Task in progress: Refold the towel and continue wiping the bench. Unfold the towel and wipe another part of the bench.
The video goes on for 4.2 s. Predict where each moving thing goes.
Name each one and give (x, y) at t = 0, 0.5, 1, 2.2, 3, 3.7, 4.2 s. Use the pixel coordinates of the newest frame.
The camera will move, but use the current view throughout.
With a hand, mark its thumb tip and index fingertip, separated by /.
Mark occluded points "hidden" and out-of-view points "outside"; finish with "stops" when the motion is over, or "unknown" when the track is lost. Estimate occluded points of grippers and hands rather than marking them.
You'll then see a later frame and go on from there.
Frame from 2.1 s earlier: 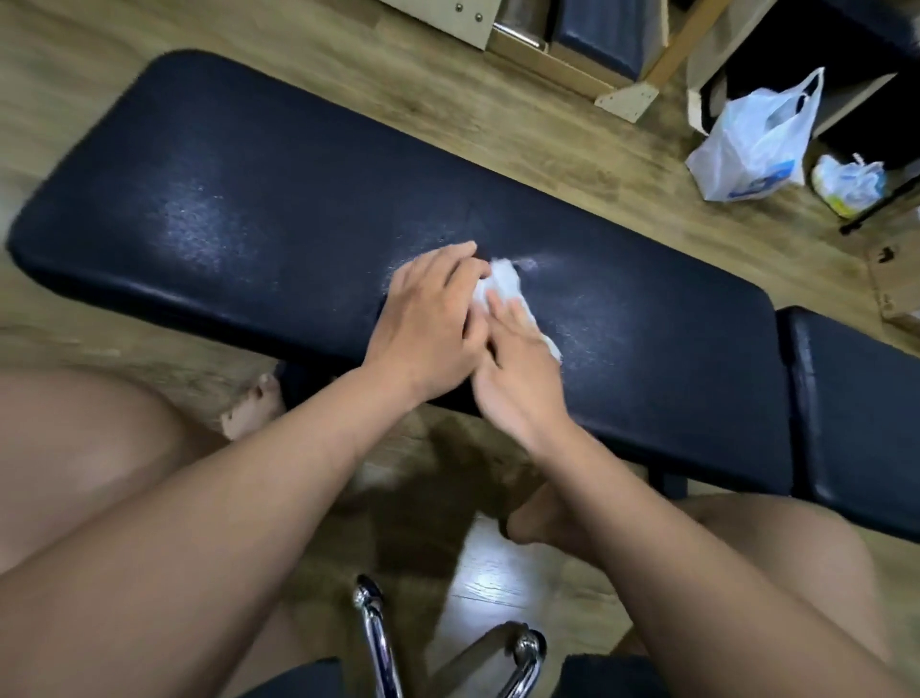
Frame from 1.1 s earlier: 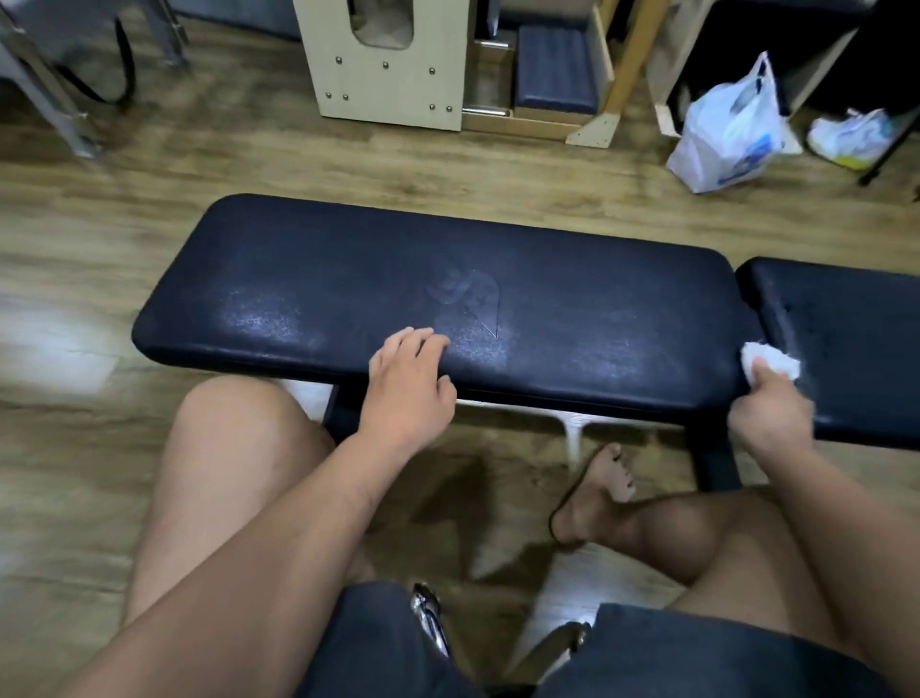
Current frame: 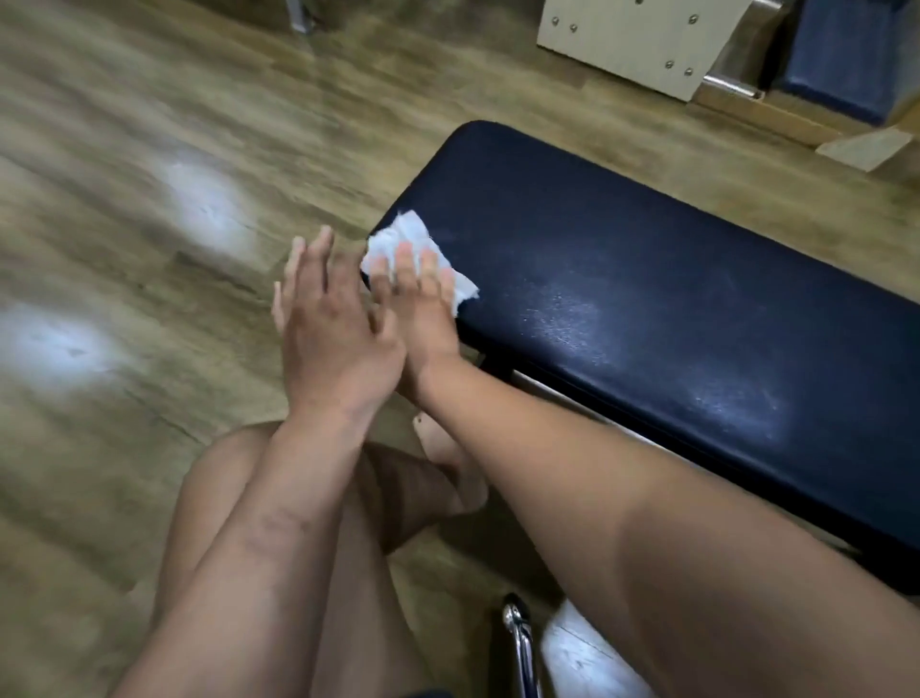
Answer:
small white towel: (414, 256) (580, 322) outside (678, 203) (864, 628) outside outside
left hand: (375, 308)/(355, 250) (503, 283)/(468, 233) (650, 373)/(598, 294) (637, 364)/(606, 284) (873, 565)/(859, 548) outside outside
right hand: (367, 311)/(381, 256) (586, 385)/(587, 338) outside (676, 209)/(658, 199) (898, 599)/(883, 567) outside outside

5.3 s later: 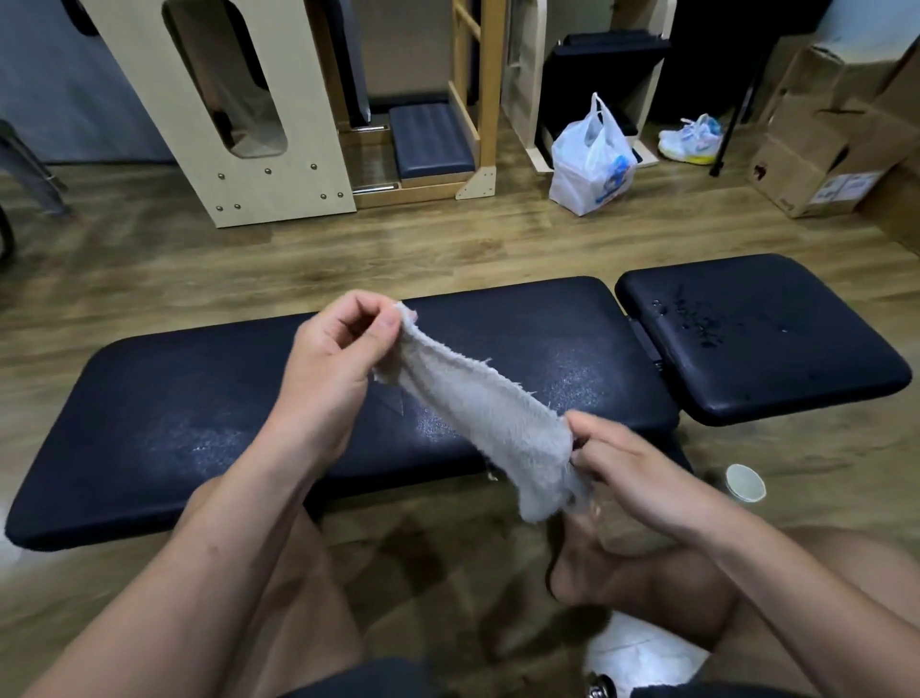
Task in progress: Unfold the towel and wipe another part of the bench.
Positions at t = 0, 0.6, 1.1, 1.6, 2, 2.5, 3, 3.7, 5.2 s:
small white towel: (482, 410) (465, 278) (487, 394) (483, 378) (477, 376) (436, 378) (419, 389) (406, 394) (620, 286)
left hand: (401, 312)/(404, 324) (319, 249)/(327, 244) (378, 438)/(384, 444) (371, 372)/(372, 372) (379, 422)/(381, 417) (358, 426)/(367, 422) (395, 432)/(388, 423) (379, 419)/(371, 390) (595, 387)/(576, 359)
right hand: (568, 458)/(556, 463) (591, 280)/(588, 279) (592, 404)/(586, 400) (566, 349)/(574, 346) (553, 361)/(570, 353) (364, 397)/(361, 405) (465, 388)/(477, 389) (418, 436)/(410, 404) (636, 318)/(625, 302)

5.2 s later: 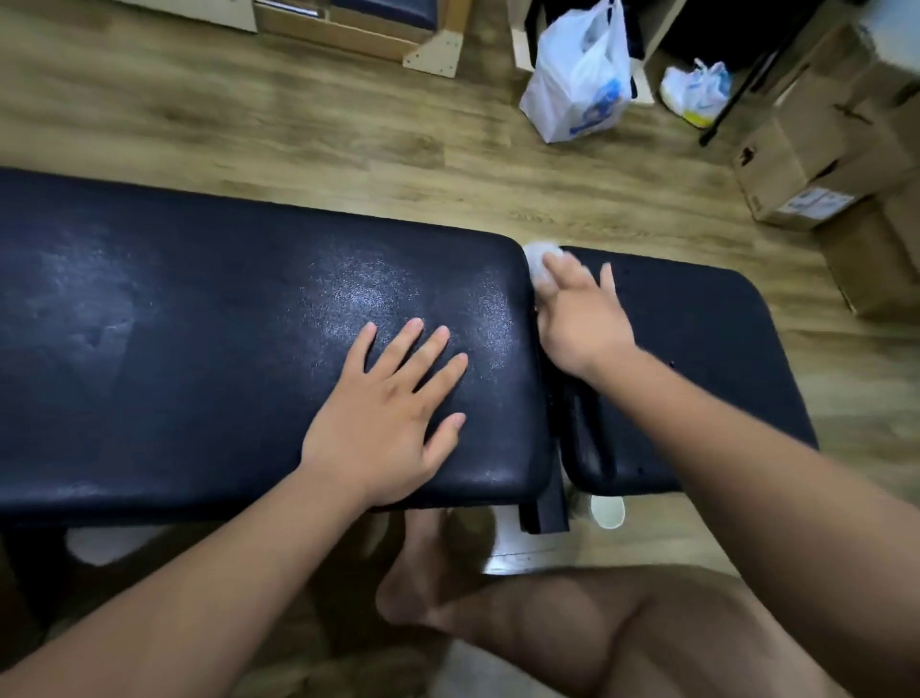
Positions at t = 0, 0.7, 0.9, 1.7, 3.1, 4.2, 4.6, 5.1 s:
small white towel: (543, 265) (567, 336) (582, 403) (702, 435) (567, 412) (574, 503) (718, 478) (710, 466)
left hand: (454, 414)/(447, 359) (462, 409)/(457, 349) (462, 414)/(449, 355) (529, 495)/(518, 386) (535, 496)/(525, 388) (529, 496)/(525, 376) (528, 494)/(525, 379) (535, 487)/(537, 373)
right hand: (548, 316)/(543, 288) (558, 410)/(555, 353) (591, 476)/(581, 426) (705, 500)/(711, 454) (587, 480)/(556, 423) (598, 534)/(595, 523) (781, 520)/(721, 502) (743, 517)/(700, 489)

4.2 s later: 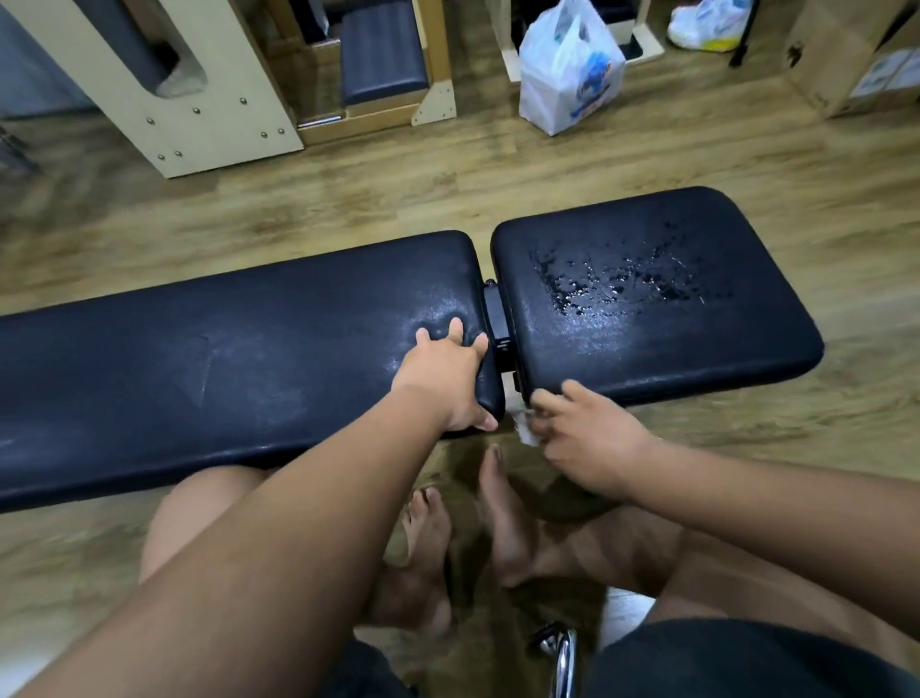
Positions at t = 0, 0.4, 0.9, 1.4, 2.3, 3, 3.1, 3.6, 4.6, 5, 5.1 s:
small white towel: (528, 426) (674, 383) (658, 372) (819, 343) (818, 310) (759, 243) (710, 192) (512, 221) (754, 307) (667, 188) (696, 229)
left hand: (490, 427)/(478, 334) (489, 426)/(477, 336) (493, 419)/(482, 328) (499, 424)/(475, 304) (477, 426)/(471, 314) (505, 406)/(462, 322) (513, 397)/(465, 305) (503, 422)/(457, 298) (512, 404)/(454, 293) (511, 415)/(453, 294) (509, 416)/(451, 294)
right hand: (545, 446)/(557, 444) (742, 408)/(684, 405) (699, 412)/(656, 396) (816, 351)/(811, 322) (778, 262)/(799, 322) (740, 203)/(748, 249) (698, 168)/(689, 203) (524, 208)/(526, 220) (749, 329)/(735, 302) (680, 211)/(672, 194) (705, 262)/(689, 241)

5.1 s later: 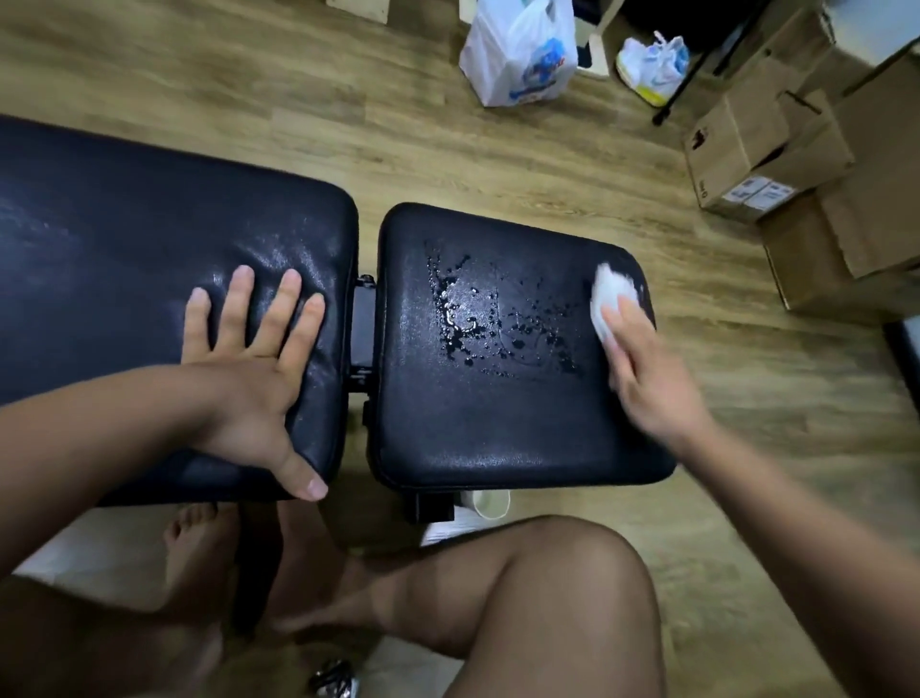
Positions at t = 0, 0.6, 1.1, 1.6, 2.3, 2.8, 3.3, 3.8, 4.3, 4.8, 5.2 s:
small white towel: (611, 301) (587, 250) (594, 274) (618, 345) (646, 382) (599, 421) (582, 276) (559, 235) (555, 271) (557, 359) (597, 335)
left hand: (338, 500)/(301, 288) (341, 508)/(306, 294) (345, 509)/(315, 293) (318, 488)/(314, 303) (307, 498)/(321, 305) (346, 500)/(309, 288) (348, 510)/(319, 291) (355, 512)/(315, 293) (341, 510)/(312, 296) (337, 510)/(310, 295) (342, 504)/(310, 291)
right hand: (609, 341)/(600, 308) (589, 272)/(581, 259) (592, 293)/(581, 267) (615, 372)/(609, 336) (639, 390)/(636, 352) (589, 466)/(588, 418) (572, 332)/(567, 292) (553, 267)/(548, 230) (544, 307)/(542, 265) (545, 409)/(545, 358) (585, 379)/(592, 333)

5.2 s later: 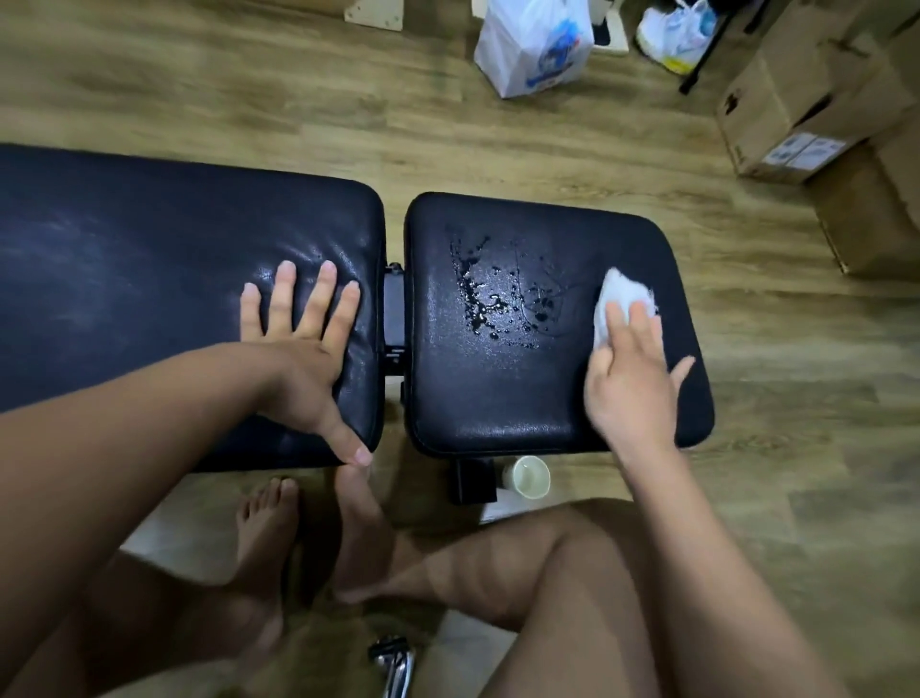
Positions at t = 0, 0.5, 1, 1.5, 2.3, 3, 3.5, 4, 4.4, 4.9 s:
small white towel: (621, 304) (560, 359) (418, 346) (549, 323) (414, 283) (446, 244) (471, 216) (664, 277) (585, 376) (410, 203)
left hand: (384, 465)/(344, 278) (389, 471)/(352, 279) (384, 472)/(351, 279) (379, 469)/(347, 280) (382, 470)/(353, 274) (377, 469)/(349, 282) (374, 471)/(349, 284) (366, 471)/(350, 286) stops
right hand: (611, 347)/(617, 303) (583, 426)/(577, 364) (416, 409)/(406, 355) (518, 385)/(516, 332) (450, 328)/(437, 283) (462, 294)/(453, 246) (452, 271)/(461, 223) (652, 316)/(660, 278) (549, 433)/(567, 388) (394, 244)/(395, 218)

